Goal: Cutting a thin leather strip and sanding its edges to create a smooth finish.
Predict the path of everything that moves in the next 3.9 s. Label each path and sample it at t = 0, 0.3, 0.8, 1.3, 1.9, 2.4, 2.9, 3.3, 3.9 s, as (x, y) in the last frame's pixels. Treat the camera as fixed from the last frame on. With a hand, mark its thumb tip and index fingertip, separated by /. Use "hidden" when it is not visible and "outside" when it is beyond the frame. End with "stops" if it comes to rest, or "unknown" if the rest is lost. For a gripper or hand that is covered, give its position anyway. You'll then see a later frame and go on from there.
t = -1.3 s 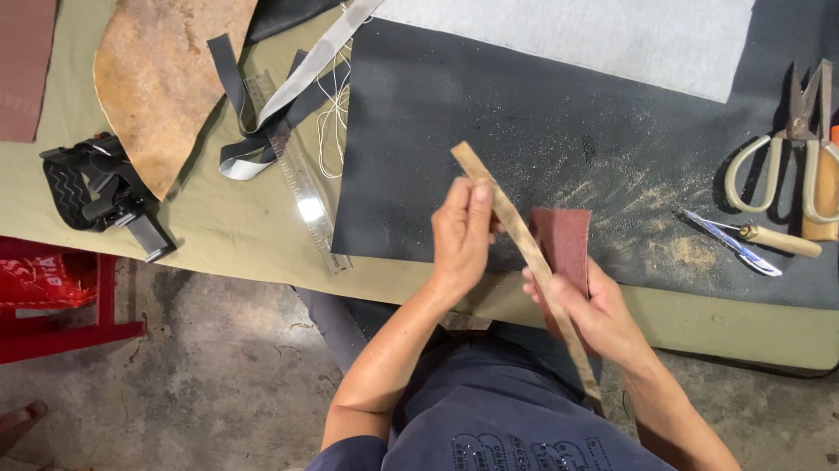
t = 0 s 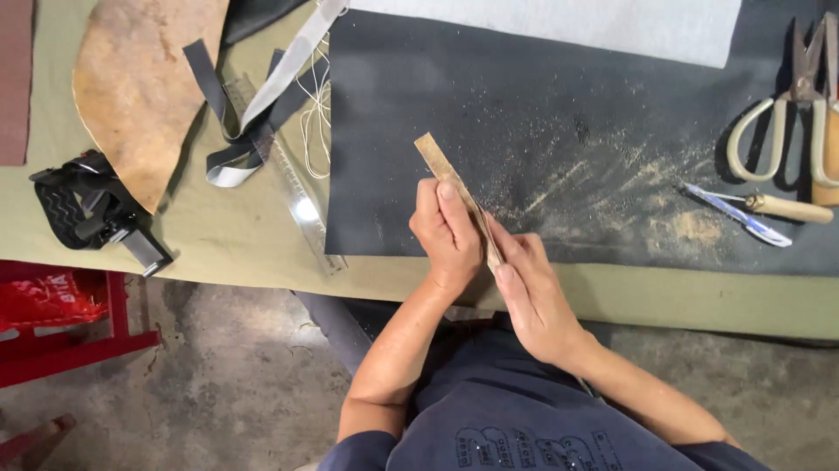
thin tan leather strip: (501, 266) (489, 239) (490, 230) (513, 281) (504, 262) (500, 251) (495, 222) (512, 217) (509, 184)
reddish-brown sandpaper sheet: (505, 249) (485, 215) (490, 203) (486, 176) (511, 211) (520, 212) (526, 239) (542, 187) (540, 181)
left hand: (437, 192)/(455, 205) (445, 195)/(460, 209) (456, 198)/(470, 215) (474, 202)/(486, 221) (462, 175)/(472, 196) (468, 160)/(485, 187) (447, 131)/(457, 150) (473, 123)/(476, 157) (481, 82)/(479, 110)
right hand: (507, 267)/(485, 216) (501, 250)/(482, 196) (501, 241)/(481, 189) (496, 200)/(473, 146) (507, 223)/(484, 210) (506, 221)/(511, 240) (523, 274)/(526, 284) (531, 208)/(531, 224) (509, 229)/(536, 255)

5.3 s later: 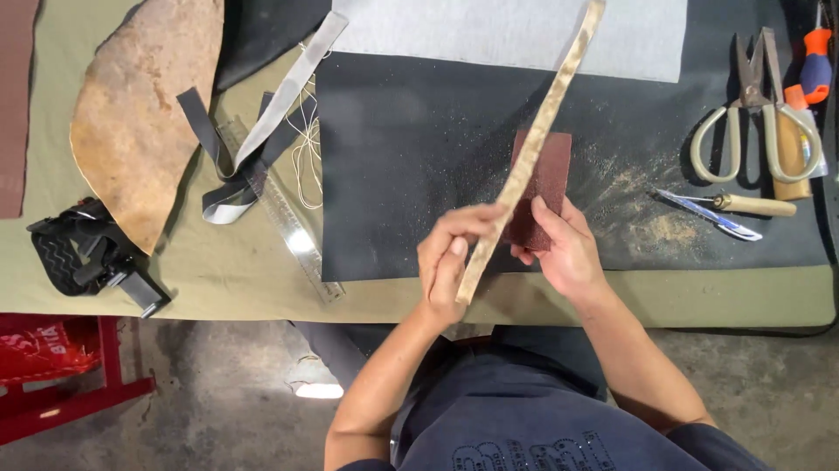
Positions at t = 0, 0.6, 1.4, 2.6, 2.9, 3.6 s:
thin tan leather strip: (531, 148) (528, 155) (566, 139) (575, 143) (519, 172) (555, 154)
reddish-brown sandpaper sheet: (543, 187) (532, 198) (568, 166) (596, 151) (677, 101) (575, 165)
left hand: (451, 240)/(489, 235) (484, 256)/(481, 249) (485, 257)/(484, 284) (509, 266)/(510, 283) (459, 299)/(466, 316) (505, 274)/(508, 292)
right hand: (540, 200)/(525, 213) (495, 225)/(506, 242) (530, 170)/(541, 185) (556, 157)/(571, 166) (660, 85)/(654, 99) (541, 171)/(549, 193)

